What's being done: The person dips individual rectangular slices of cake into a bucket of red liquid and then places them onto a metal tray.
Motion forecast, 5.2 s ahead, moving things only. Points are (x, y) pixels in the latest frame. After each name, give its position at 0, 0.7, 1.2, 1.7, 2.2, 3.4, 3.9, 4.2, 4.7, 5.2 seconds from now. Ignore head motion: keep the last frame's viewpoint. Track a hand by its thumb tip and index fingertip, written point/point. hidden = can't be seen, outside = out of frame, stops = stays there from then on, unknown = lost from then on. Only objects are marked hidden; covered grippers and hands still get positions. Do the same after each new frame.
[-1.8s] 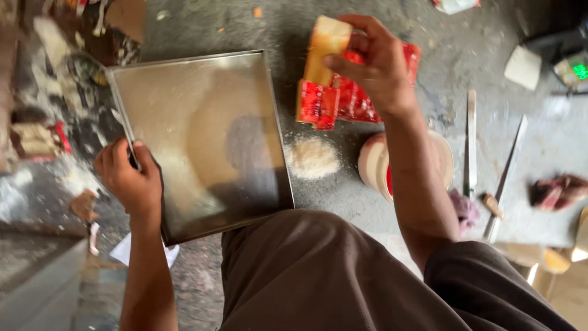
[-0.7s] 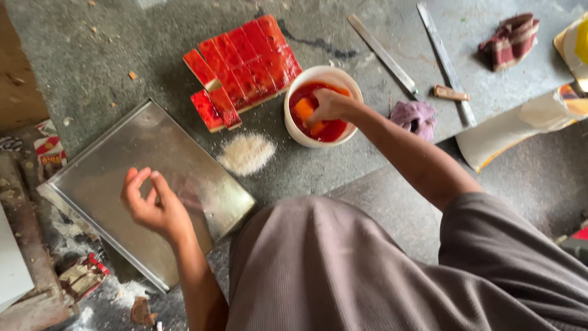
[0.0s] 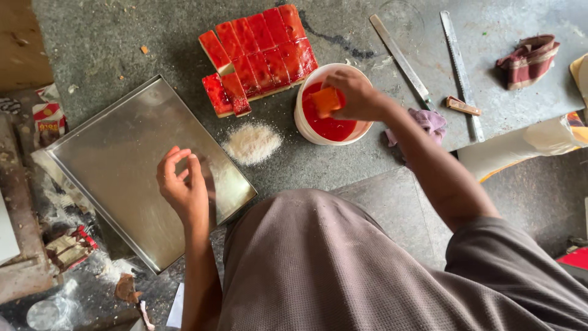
rectangular metal tray: (150, 171) (156, 174) (155, 182) (161, 181) (150, 176) stops
red-topped cake slice: (324, 101) (363, 75) (350, 93) (280, 117) (270, 120) (78, 160) (59, 150) stops
red-topped cake slice: (214, 51) (214, 51) (214, 51) (214, 51) (214, 51) (214, 51) (204, 56) (198, 59) (307, 56) (316, 114)
left hand: (192, 156)/(187, 152) (233, 155)/(224, 146) (246, 168)/(215, 147) (252, 170)/(221, 146) (254, 169)/(223, 149) (240, 177)/(223, 161) (235, 175)/(211, 156) (233, 169)/(212, 151) (230, 168)/(209, 150) (225, 172)/(204, 154)
right hand: (330, 117)/(319, 92) (357, 78)/(371, 49) (343, 103)/(342, 75) (289, 130)/(281, 88) (279, 139)/(266, 89) (88, 182)/(62, 129) (199, 63)/(196, 24) (209, 74)/(204, 40) (313, 54)/(315, 42) (312, 132)/(319, 102)

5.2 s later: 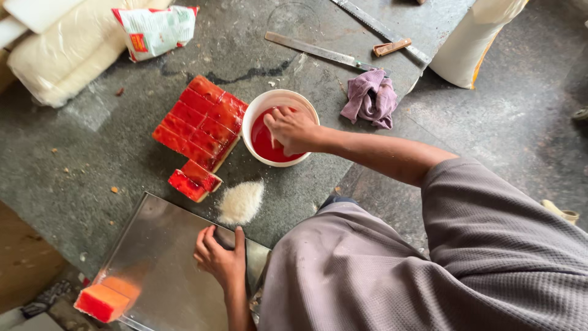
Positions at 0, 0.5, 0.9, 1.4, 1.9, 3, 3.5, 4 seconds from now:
red-topped cake slice: (273, 134) (273, 138) (280, 144) (276, 117) (271, 135) (280, 125) (223, 185) (230, 180)
right hand: (285, 148)/(273, 121) (286, 154)/(273, 126) (277, 152)/(277, 137) (291, 139)/(278, 134) (284, 141)/(272, 128) (287, 135)/(271, 109) (234, 188)/(203, 170) (244, 175)/(207, 152)

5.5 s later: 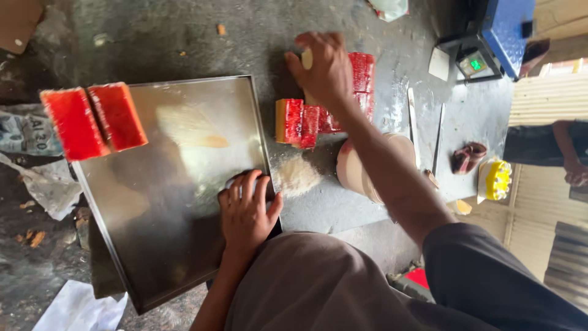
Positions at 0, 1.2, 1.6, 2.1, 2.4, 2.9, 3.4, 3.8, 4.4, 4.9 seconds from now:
red-topped cake slice: (311, 74) (341, 149) (332, 153) (363, 160) (354, 164) (363, 157) (405, 166) (438, 166) (434, 164) (313, 152)
left hand: (278, 192)/(265, 177) (274, 181)/(261, 169) (272, 184)/(258, 171) (274, 186)/(261, 173) (277, 183)/(261, 170) (272, 182)/(259, 171) (271, 178)/(257, 166) (267, 177)/(257, 168) (275, 181)/(263, 169) (279, 180)/(262, 168)
right hand: (291, 56)/(299, 42) (345, 156)/(363, 139) (337, 164)/(348, 147) (366, 178)/(372, 161) (367, 169)/(363, 163) (370, 174)/(373, 153) (412, 170)/(420, 146) (430, 178)/(447, 152) (426, 173)/(440, 145) (308, 166)/(321, 134)

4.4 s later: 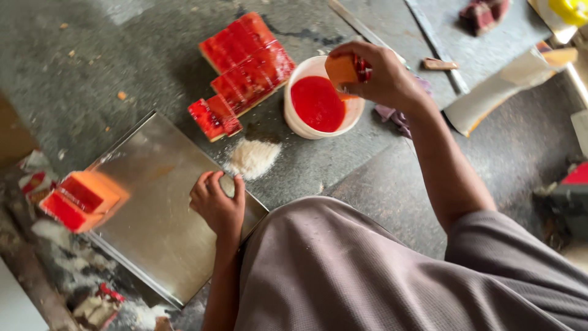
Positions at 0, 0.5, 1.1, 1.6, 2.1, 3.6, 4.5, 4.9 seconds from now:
red-topped cake slice: (345, 72) (249, 136) (252, 150) (158, 155) (84, 187) stops
red-topped cake slice: (215, 55) (215, 55) (215, 55) (215, 55) (215, 55) (299, 109) (304, 106) (325, 91)
left hand: (237, 176)/(220, 173) (238, 174)/(220, 173) (234, 178)/(217, 176) (237, 179)/(220, 176) (228, 181)/(216, 181) stops
right hand: (341, 87)/(331, 52) (256, 149)/(240, 118) (268, 138)/(234, 125) (163, 165)/(154, 129) (156, 106)/(138, 74) (294, 106)/(294, 92) (312, 112)/(303, 94) (327, 93)/(325, 76)

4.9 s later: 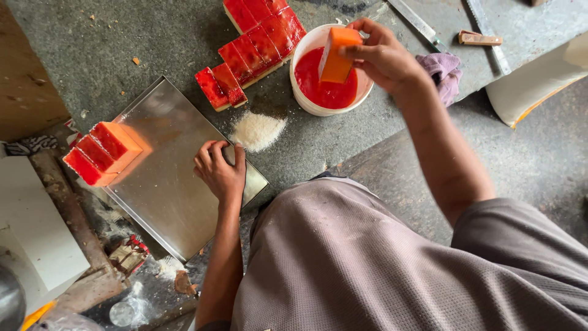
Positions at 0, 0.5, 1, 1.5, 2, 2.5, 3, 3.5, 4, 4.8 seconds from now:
red-topped cake slice: (339, 55) (339, 62) (259, 101) (253, 108) (234, 115) (119, 128) stops
red-topped cake slice: (241, 14) (241, 14) (241, 14) (241, 14) (241, 14) (241, 14) (205, 17) outside (313, 66) (312, 85)
right hand: (342, 57)/(342, 38) (331, 75)/(330, 38) (271, 111)/(248, 80) (269, 110)/(246, 72) (256, 117)/(229, 96) (164, 134)/(137, 98) (219, 33)/(204, 3) (273, 4)/outside (302, 83)/(311, 56) (310, 95)/(313, 74)

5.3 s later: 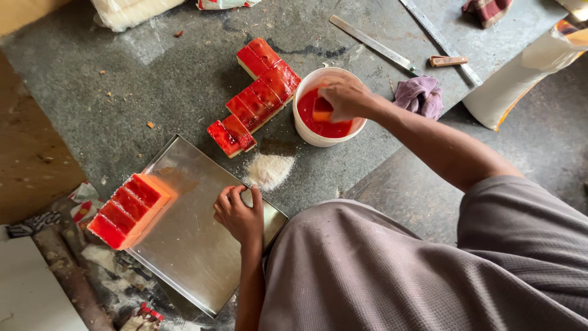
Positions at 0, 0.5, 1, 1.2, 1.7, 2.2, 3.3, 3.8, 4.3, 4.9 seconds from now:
red-topped cake slice: (323, 109) (325, 111) (330, 91) (343, 73) (349, 69) (329, 85) (272, 161) (185, 172) (157, 183) (157, 183)
red-topped cake slice: (253, 61) (253, 61) (253, 61) (253, 61) (253, 61) (253, 61) (253, 61) (253, 61) (253, 61) (233, 59)
right hand: (330, 120)/(325, 103) (339, 119)/(323, 104) (339, 102)/(332, 79) (352, 67)/(351, 52) (339, 85)/(340, 50) (325, 97)/(321, 68) (279, 155)/(258, 157) (197, 182)/(169, 148) (219, 83)/(213, 63) (242, 72)/(234, 53)

